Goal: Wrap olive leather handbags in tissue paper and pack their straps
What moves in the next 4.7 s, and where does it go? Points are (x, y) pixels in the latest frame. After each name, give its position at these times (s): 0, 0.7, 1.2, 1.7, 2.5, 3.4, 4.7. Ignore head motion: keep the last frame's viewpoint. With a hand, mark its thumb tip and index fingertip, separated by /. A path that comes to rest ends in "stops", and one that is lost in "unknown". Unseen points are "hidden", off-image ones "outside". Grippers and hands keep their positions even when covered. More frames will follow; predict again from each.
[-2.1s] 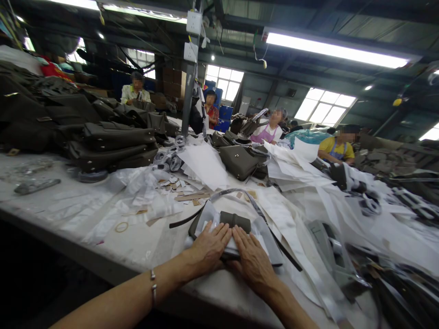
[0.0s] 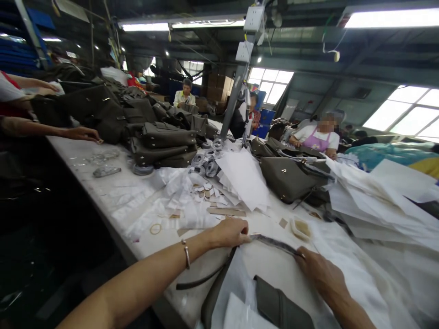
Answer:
tissue-wrapped olive handbag: (264, 306) (265, 323) (265, 323) (265, 323) (265, 323) (265, 323) (260, 298)
brown hang tag with string: hidden hidden hidden hidden (252, 229) (275, 320) (258, 279)
left hand: (245, 239)/(244, 235) (219, 214)/(216, 209) unknown
right hand: (298, 255)/(297, 255) (287, 261)/(283, 255) (274, 263)/(269, 257) (282, 268)/(276, 261) (255, 248)/(250, 247) (306, 288)/(299, 293) (244, 240)/(242, 240)

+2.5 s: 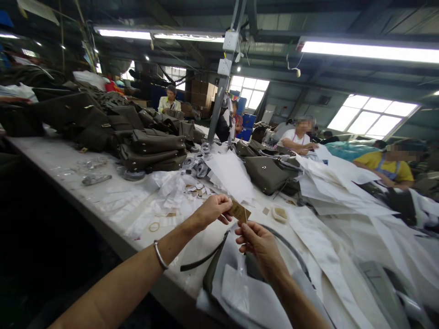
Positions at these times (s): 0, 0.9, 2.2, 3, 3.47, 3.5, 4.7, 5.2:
tissue-wrapped olive handbag: (252, 291) (252, 291) (249, 268) (251, 271) (251, 271) (251, 271) (245, 263) (244, 264)
brown hang tag with string: (239, 211) (256, 266) (246, 254) (242, 246) (241, 236) (242, 235) (218, 231) (218, 231)
left hand: (236, 204)/(230, 208) (260, 256)/(263, 269) (230, 225)/(234, 227) (228, 215)/(227, 218) (230, 218)/(227, 220) (230, 218)/(227, 220) (229, 213)/(225, 216) (227, 211)/(223, 214)
right hand: (242, 223)/(238, 227) (274, 240)/(272, 248) (234, 226)/(233, 227) (239, 239)/(237, 231) (243, 232)/(244, 232) (244, 231)/(245, 231) (227, 219)/(231, 227) (224, 218)/(226, 221)

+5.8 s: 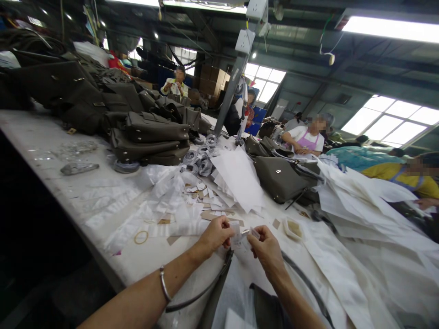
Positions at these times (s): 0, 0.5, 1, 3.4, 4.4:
tissue-wrapped olive handbag: (252, 306) (252, 307) (250, 306) (237, 260) (247, 307)
left hand: (238, 233)/(231, 229) (239, 232)/(231, 229) (236, 232)/(230, 229) (235, 232)/(231, 237) (236, 248)/(227, 246)
right hand: (246, 234)/(251, 236) (242, 234)/(245, 233) (241, 228)/(240, 222) (236, 228)/(236, 235) (227, 257)/(225, 261)

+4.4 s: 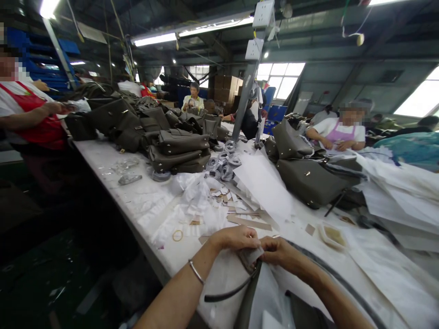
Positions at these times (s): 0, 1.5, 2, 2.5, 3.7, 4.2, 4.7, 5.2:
tissue-wrapped olive handbag: (281, 309) (302, 307) (302, 307) (302, 307) (302, 307) outside outside outside
coiled strap in plastic wrap: hidden hidden (228, 174) (244, 182) (304, 268) (293, 267) (289, 271) (291, 270)
white tissue paper sheet: (264, 187) (264, 187) (264, 187) (264, 187) (276, 205) stops
left hand: (265, 249)/(255, 247) (229, 176)/(225, 173) (232, 178)/(228, 174) (238, 181)/(242, 183) (276, 238)/(284, 232) (273, 252)/(284, 244) (284, 255)/(284, 253) (286, 255)/(285, 253)

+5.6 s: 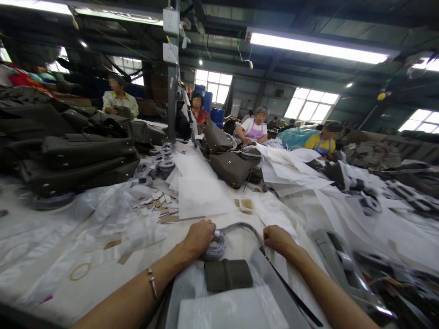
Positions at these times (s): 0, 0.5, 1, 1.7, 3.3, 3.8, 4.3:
tissue-wrapped olive handbag: (230, 297) (227, 286) (230, 292) (236, 313) hidden hidden (190, 274)
right hand: (270, 243)/(265, 243) (251, 219)/(250, 223) (265, 215)/(264, 220) outside (197, 219)/(198, 223) (173, 220)/(172, 224) (180, 202)/(179, 204)

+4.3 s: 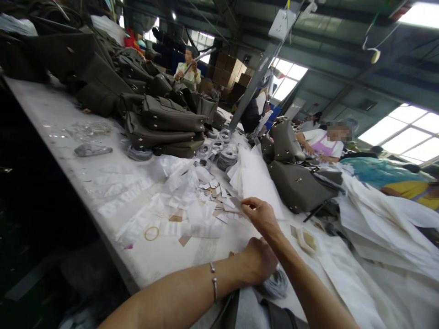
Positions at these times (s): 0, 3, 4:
tissue-wrapped olive handbag: (261, 313) (284, 317) outside
coiled strap in plastic wrap: (276, 282) (279, 264) (290, 281)
brown cardboard strip: (237, 203) hidden (312, 255)
right hand: (244, 206)/(240, 206) (293, 267)/(288, 256) (306, 272)/(300, 264)

